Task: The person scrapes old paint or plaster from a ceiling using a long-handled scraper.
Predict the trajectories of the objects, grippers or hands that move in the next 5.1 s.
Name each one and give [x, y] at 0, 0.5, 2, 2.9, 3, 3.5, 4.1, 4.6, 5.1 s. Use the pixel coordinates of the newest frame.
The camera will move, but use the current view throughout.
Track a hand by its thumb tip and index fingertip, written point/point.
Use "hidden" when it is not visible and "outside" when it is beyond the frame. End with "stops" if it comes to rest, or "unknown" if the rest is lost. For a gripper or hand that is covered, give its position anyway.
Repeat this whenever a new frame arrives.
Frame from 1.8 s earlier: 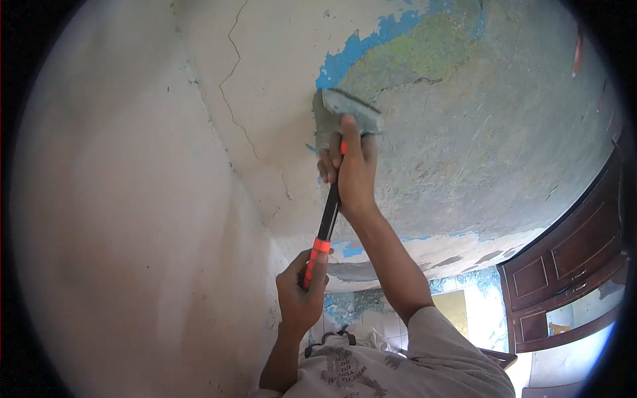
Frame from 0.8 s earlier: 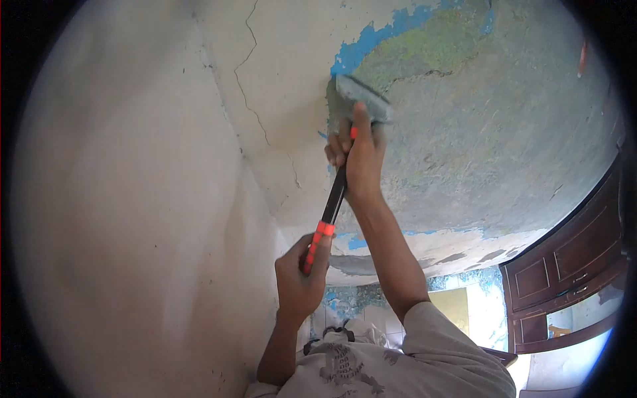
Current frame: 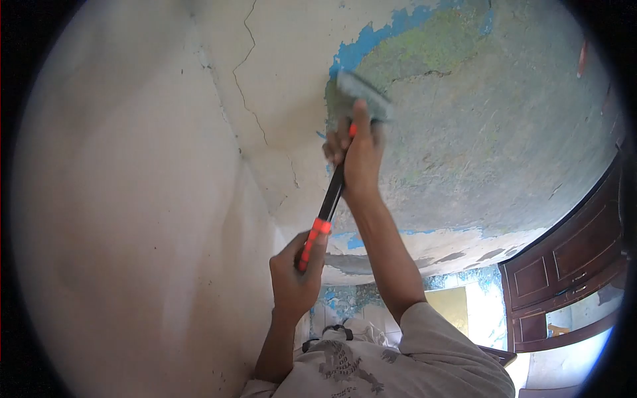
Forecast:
paint scraper with black and orange handle: [338, 177] [331, 183] [327, 181] [329, 178] [324, 185] [347, 169] [343, 178] [335, 180] [349, 167]
left hand: [319, 236]/[325, 236] [314, 244]/[316, 247] [306, 239]/[311, 240] [307, 238]/[311, 237] [305, 241]/[309, 240] [324, 235]/[328, 232] [324, 243]/[329, 239] [317, 239]/[323, 236] [324, 234]/[328, 229]
right hand: [360, 100]/[353, 127] [352, 108]/[344, 134] [354, 104]/[343, 129] [359, 101]/[349, 128] [349, 110]/[340, 137] [371, 96]/[361, 120] [364, 100]/[356, 124] [360, 103]/[352, 130] [373, 89]/[365, 119]

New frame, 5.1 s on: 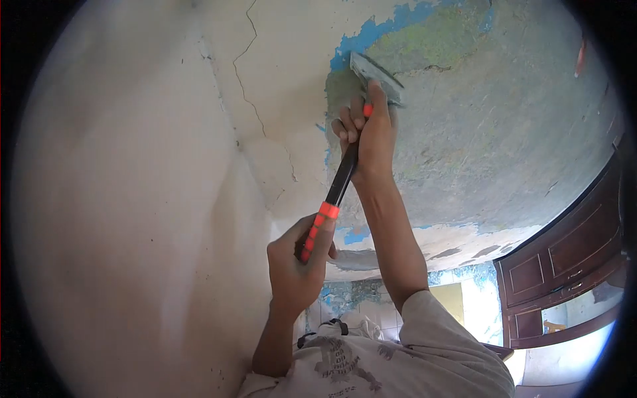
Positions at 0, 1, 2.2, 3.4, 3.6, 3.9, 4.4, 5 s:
left hand: [325, 226]/[329, 221] [327, 226]/[329, 223] [331, 223]/[333, 216] [322, 232]/[325, 224] [333, 226]/[334, 215] [339, 227]/[339, 214] [337, 232]/[336, 217] [344, 225]/[341, 209]

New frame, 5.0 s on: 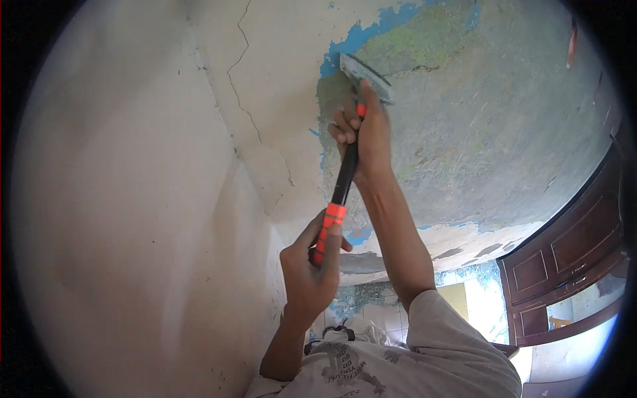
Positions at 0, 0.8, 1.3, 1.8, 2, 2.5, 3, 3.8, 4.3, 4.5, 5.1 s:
paint scraper with black and orange handle: [350, 159] [360, 150] [394, 212] [400, 227] [414, 192] [425, 151] [421, 142] stops
left hand: [336, 225]/[334, 210] [342, 210]/[341, 203] [347, 254]/[353, 249] [390, 189]/[400, 197] [402, 125]/[412, 138] [397, 74]/[412, 97] [386, 62]/[407, 87] stops
right hand: [366, 81]/[360, 107] [376, 82]/[363, 101] [390, 231]/[380, 225] [404, 264]/[396, 251] [423, 257]/[419, 226] [449, 214]/[435, 179] [445, 214]/[435, 174] [441, 219]/[436, 177] [446, 216]/[439, 173] [444, 220]/[438, 177] [442, 221]/[438, 178]

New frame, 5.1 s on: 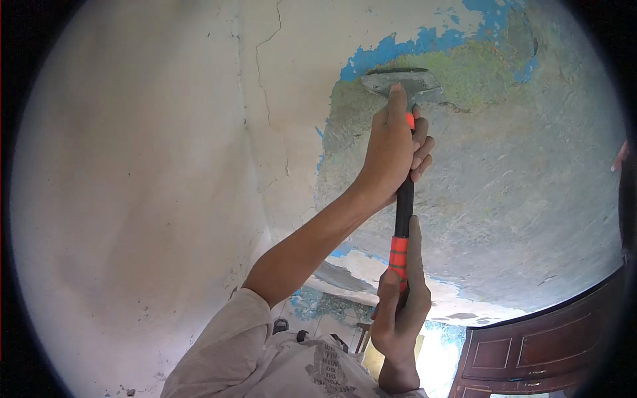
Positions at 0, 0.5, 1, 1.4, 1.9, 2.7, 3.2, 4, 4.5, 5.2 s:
paint scraper with black and orange handle: [406, 183] [408, 183] [362, 211] [325, 216] [352, 173] [321, 182] [316, 186] [319, 185] [328, 172] [324, 177]
left hand: [400, 86]/[422, 119] [405, 82]/[425, 120] [378, 170]/[385, 184] [327, 195]/[344, 196] [303, 242]/[321, 254] [290, 233]/[289, 257] [288, 237]/[287, 260] [287, 237]/[284, 266] [290, 228]/[288, 258] [290, 234]/[292, 264]
right hand: [396, 273]/[414, 227] [397, 270]/[418, 225] [335, 269]/[355, 243] [303, 254]/[310, 239] [340, 182]/[342, 166] [354, 118]/[336, 141] [349, 120]/[330, 147] [356, 116]/[335, 143] [372, 100]/[349, 131] [361, 104]/[339, 138]

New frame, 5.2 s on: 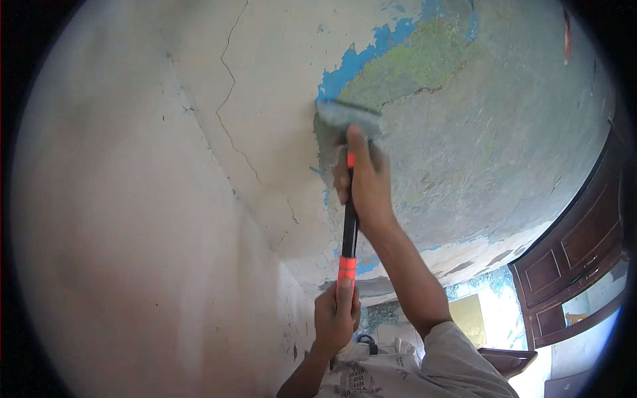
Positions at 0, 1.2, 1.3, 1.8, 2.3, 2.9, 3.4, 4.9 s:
paint scraper with black and orange handle: [350, 211] [343, 218] [347, 220] [357, 203] [351, 222] [355, 218] [355, 222] [373, 213]
left hand: [342, 277]/[355, 302] [338, 286]/[350, 307] [343, 284]/[354, 305] [347, 278]/[359, 301] [350, 289]/[361, 309] [355, 287]/[364, 308] [357, 283]/[365, 303] [368, 167]/[374, 172]
right hand: [354, 127]/[345, 168] [348, 134]/[338, 163] [348, 134]/[340, 162] [363, 112]/[352, 141] [351, 139]/[342, 165] [351, 134]/[342, 163] [352, 138]/[345, 165] [384, 279]/[373, 264]

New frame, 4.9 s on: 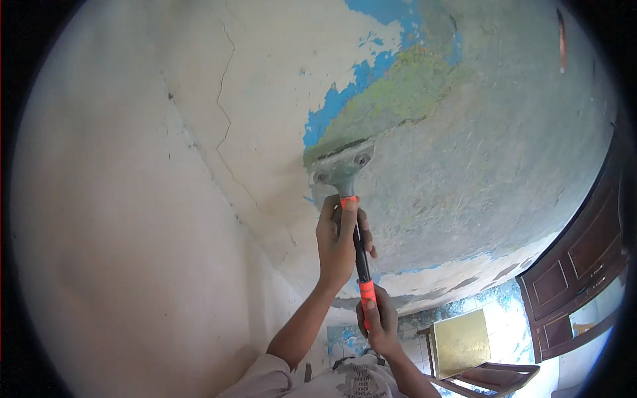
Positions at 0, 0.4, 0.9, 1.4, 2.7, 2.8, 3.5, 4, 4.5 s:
paint scraper with black and orange handle: [358, 241] [349, 239] [346, 233] [346, 239] [347, 228] [346, 227] [350, 233] [350, 238] [352, 228]
left hand: [350, 201]/[359, 203] [335, 200]/[365, 201] [331, 186]/[359, 205] [332, 189]/[358, 209] [335, 168]/[360, 196] [333, 171]/[358, 200] [338, 173]/[361, 202] [342, 180]/[362, 207] [341, 169]/[365, 198]
right hand: [368, 301]/[362, 286] [355, 306]/[362, 272] [344, 307]/[359, 267] [344, 307]/[361, 269] [345, 297]/[363, 258] [343, 297]/[362, 257] [349, 302]/[368, 264] [350, 302]/[365, 265] [347, 297]/[368, 258]

